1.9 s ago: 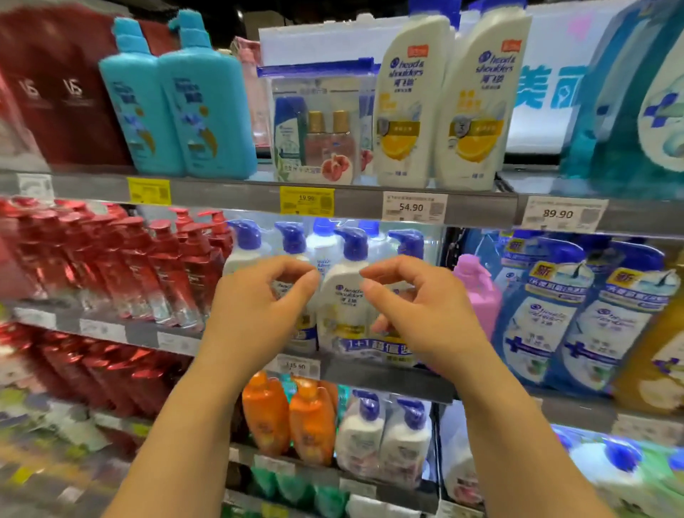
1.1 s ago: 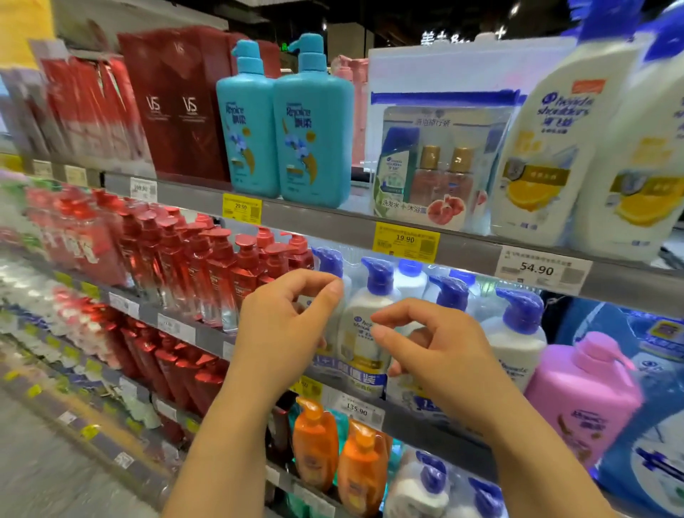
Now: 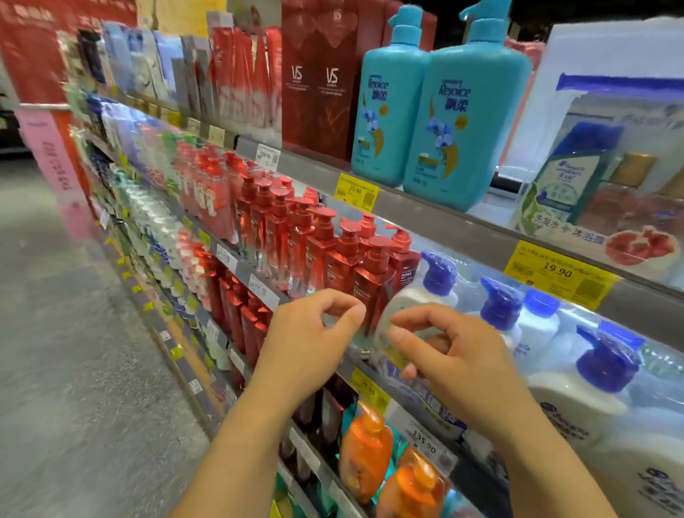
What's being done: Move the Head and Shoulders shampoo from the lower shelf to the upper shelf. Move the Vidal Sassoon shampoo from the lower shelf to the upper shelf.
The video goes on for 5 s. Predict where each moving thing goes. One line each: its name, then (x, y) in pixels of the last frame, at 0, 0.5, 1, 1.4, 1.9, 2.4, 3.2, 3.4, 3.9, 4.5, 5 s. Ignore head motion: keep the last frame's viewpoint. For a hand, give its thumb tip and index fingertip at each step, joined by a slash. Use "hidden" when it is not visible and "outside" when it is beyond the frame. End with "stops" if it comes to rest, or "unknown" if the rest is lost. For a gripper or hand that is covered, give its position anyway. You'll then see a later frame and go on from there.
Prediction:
red pump bottle with yellowish base: (341, 272) (341, 272) (341, 272) (341, 272) (335, 277) (319, 279) (236, 240) (230, 227) (232, 226) (221, 225) (211, 219)
red pump bottle with teal base: (247, 217) (247, 217) (247, 217) (247, 217) (247, 217) (236, 213) (213, 175) stops
left hand: (359, 305)/(362, 310) (266, 248)/(269, 255) (220, 231)/(221, 236) (229, 208)/(236, 201) (226, 188)/(231, 184) (246, 200)/(248, 191) (238, 197)/(251, 191) (252, 215)/(260, 200) (248, 223)/(248, 199) (249, 219)/(265, 191) (227, 192)/(230, 189)
right hand: (391, 330)/(388, 327) (343, 264)/(343, 255) (291, 264)/(302, 253) (307, 250)/(360, 224) (313, 261)/(352, 225) (292, 269)/(328, 235) (209, 234)/(234, 193) (202, 224)/(228, 180) (207, 218)/(236, 173) (193, 212)/(231, 175) (186, 207)/(218, 169)

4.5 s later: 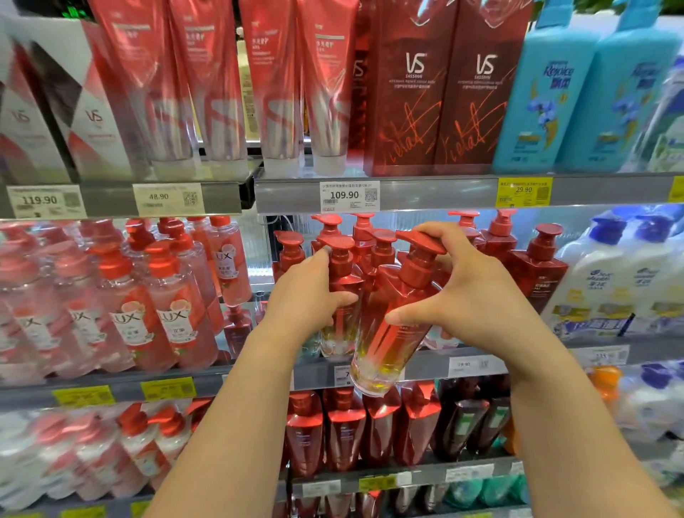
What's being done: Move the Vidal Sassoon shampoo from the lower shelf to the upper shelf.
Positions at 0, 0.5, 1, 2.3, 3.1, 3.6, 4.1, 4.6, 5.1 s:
red pump bottle with yellowish base: (394, 317) (360, 322) (330, 319) (338, 300) (296, 298) stops
red pump bottle with teal base: (287, 267) (287, 267) (278, 305) (270, 296) (554, 284) (541, 269) (512, 280) (520, 291) hidden
left hand: (355, 292)/(329, 246) (296, 274)/(285, 268) (309, 301)/(275, 268) (305, 294)/(278, 245) (564, 307)/(518, 254) (495, 289)/(486, 265) (496, 290)/(490, 274) (455, 284)/(445, 275) (165, 390)/(166, 394)
right hand: (384, 324)/(407, 235) (343, 328)/(366, 239) (303, 321)/(330, 235) (326, 287)/(310, 218) (523, 285)/(529, 229) (518, 281)/(517, 242) (490, 281)/(499, 227) (482, 259)/(481, 220) (144, 421)/(163, 356)

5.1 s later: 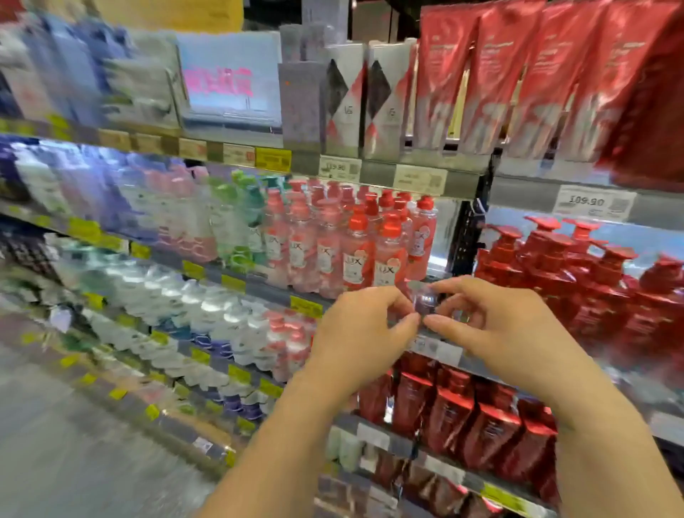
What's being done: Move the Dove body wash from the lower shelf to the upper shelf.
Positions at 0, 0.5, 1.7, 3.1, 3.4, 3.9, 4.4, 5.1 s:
left hand: (418, 312)/(410, 317) (244, 288)/(239, 297) (176, 195)/(174, 167) (183, 200)/(191, 167) (185, 202)/(193, 171) (180, 203)/(185, 169) (115, 163)/(111, 160) (135, 194)/(138, 177)
right hand: (429, 320)/(424, 289) (256, 303)/(259, 277) (189, 187)/(215, 173) (182, 210)/(198, 185) (186, 205)/(207, 179) (185, 201)/(207, 173) (145, 184)/(151, 176) (135, 182)/(151, 171)

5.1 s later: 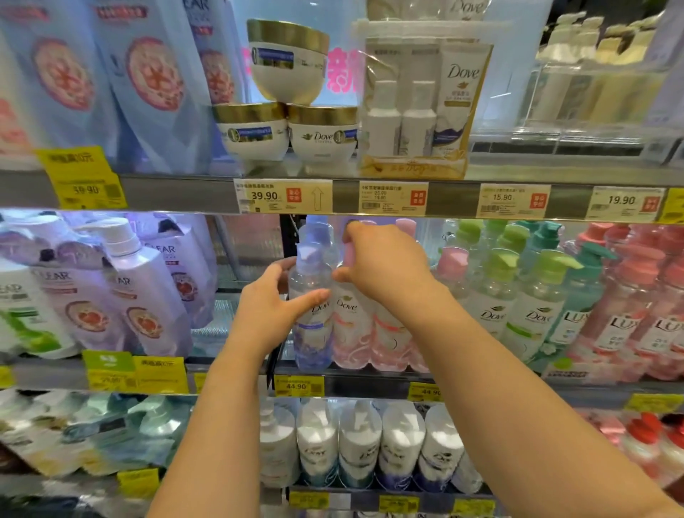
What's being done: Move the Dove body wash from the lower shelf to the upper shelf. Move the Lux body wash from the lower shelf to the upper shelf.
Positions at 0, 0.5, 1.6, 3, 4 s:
left hand: (326, 293)/(300, 257) (325, 292)/(291, 270) (580, 297)/(569, 284) (600, 273)/(603, 243) outside
right hand: (332, 271)/(347, 242) (344, 288)/(344, 261) (588, 271)/(588, 258) (627, 297)/(647, 283) outside

